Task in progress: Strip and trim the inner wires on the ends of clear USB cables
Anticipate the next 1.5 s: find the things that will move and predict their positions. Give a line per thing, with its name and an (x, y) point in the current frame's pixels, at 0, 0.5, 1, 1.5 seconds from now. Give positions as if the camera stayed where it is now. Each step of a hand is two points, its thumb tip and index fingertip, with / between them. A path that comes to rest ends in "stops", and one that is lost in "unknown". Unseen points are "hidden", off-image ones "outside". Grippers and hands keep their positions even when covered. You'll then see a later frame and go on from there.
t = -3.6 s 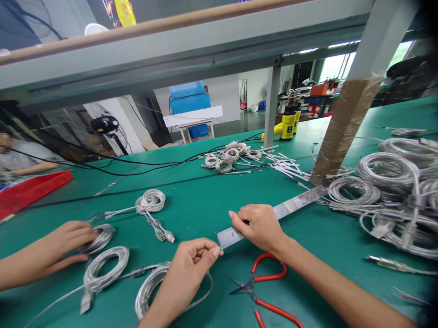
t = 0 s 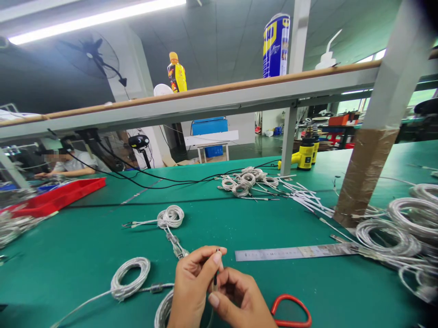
right hand: (210, 298)/(217, 296) (212, 294)/(216, 302) (215, 290)/(216, 307) (217, 289)/(211, 298)

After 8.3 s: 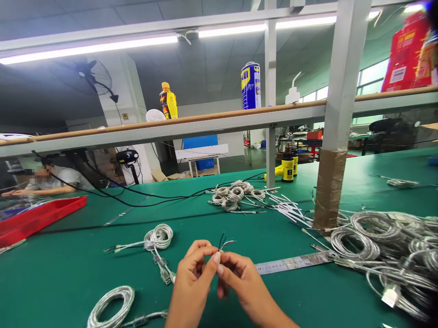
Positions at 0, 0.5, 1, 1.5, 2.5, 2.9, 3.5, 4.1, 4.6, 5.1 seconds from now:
coiled clear USB cable: (220, 256) (212, 293) (210, 298) (208, 290) (205, 293) (200, 298) (228, 270) (235, 272) stops
red-handled scissors: (276, 323) (276, 323) (276, 323) (276, 323) (276, 323) (268, 316) (258, 306) (262, 301) stops
left hand: (221, 253)/(223, 258) (218, 250)/(225, 257) (212, 247)/(215, 247) (212, 248)/(214, 248) (216, 254)/(219, 255) (218, 255)/(222, 260) (229, 265)/(233, 273) (237, 273)/(241, 279) (237, 275)/(240, 283) (238, 276)/(242, 281)
right hand: (217, 264)/(206, 268) (220, 284)/(205, 303) (212, 273)/(207, 284) (210, 283)/(200, 306) (207, 293)/(198, 312) (244, 323)/(243, 319) (266, 301)/(262, 301) (240, 315)/(268, 310) (240, 308)/(270, 313) (242, 308)/(273, 313)

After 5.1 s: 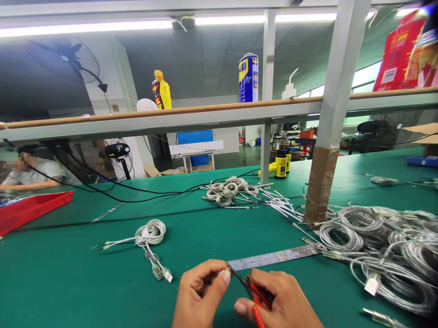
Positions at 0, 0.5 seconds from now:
right hand: (235, 302)/(265, 305) (235, 293)/(264, 305)

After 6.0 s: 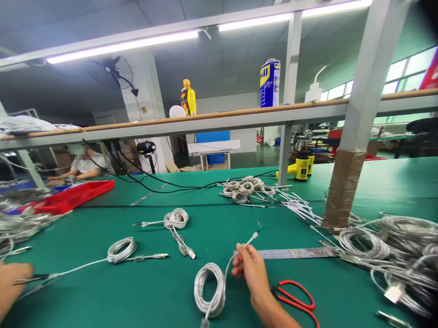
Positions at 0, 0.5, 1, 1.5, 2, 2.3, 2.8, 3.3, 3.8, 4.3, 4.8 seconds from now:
coiled clear USB cable: (209, 290) (217, 286) (197, 273) (198, 271) (195, 269) (193, 269) (193, 271) (196, 270) (198, 270) (194, 270) (193, 270)
right hand: (236, 240)/(239, 250) (258, 229)/(255, 236) (253, 235)/(253, 245) (251, 241)/(253, 252) (260, 238)/(239, 245) (241, 253)/(230, 258) (239, 262)/(234, 270) (252, 237)/(246, 239) (252, 234)/(253, 244) (236, 255)/(233, 260) (236, 261)/(234, 265)

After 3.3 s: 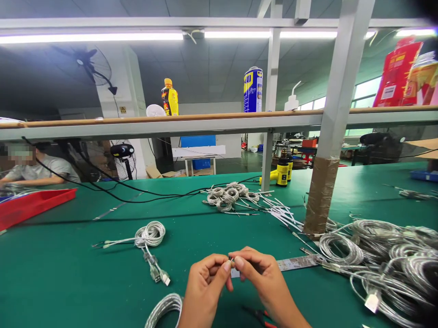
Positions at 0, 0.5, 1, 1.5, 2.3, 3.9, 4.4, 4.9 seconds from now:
red-handled scissors: (266, 319) (266, 319) (266, 319) (266, 319) (266, 319) (277, 315) (280, 319) (280, 315)
left hand: (233, 259)/(239, 270) (239, 264)/(241, 276) (228, 256)/(230, 260) (231, 258)/(233, 259) (231, 259)/(234, 264) unknown
right hand: (236, 257)/(228, 260) (236, 253)/(237, 266) (217, 282)/(214, 287) (217, 291)/(215, 296) (217, 295)/(215, 291) outside outside (256, 324)/outside

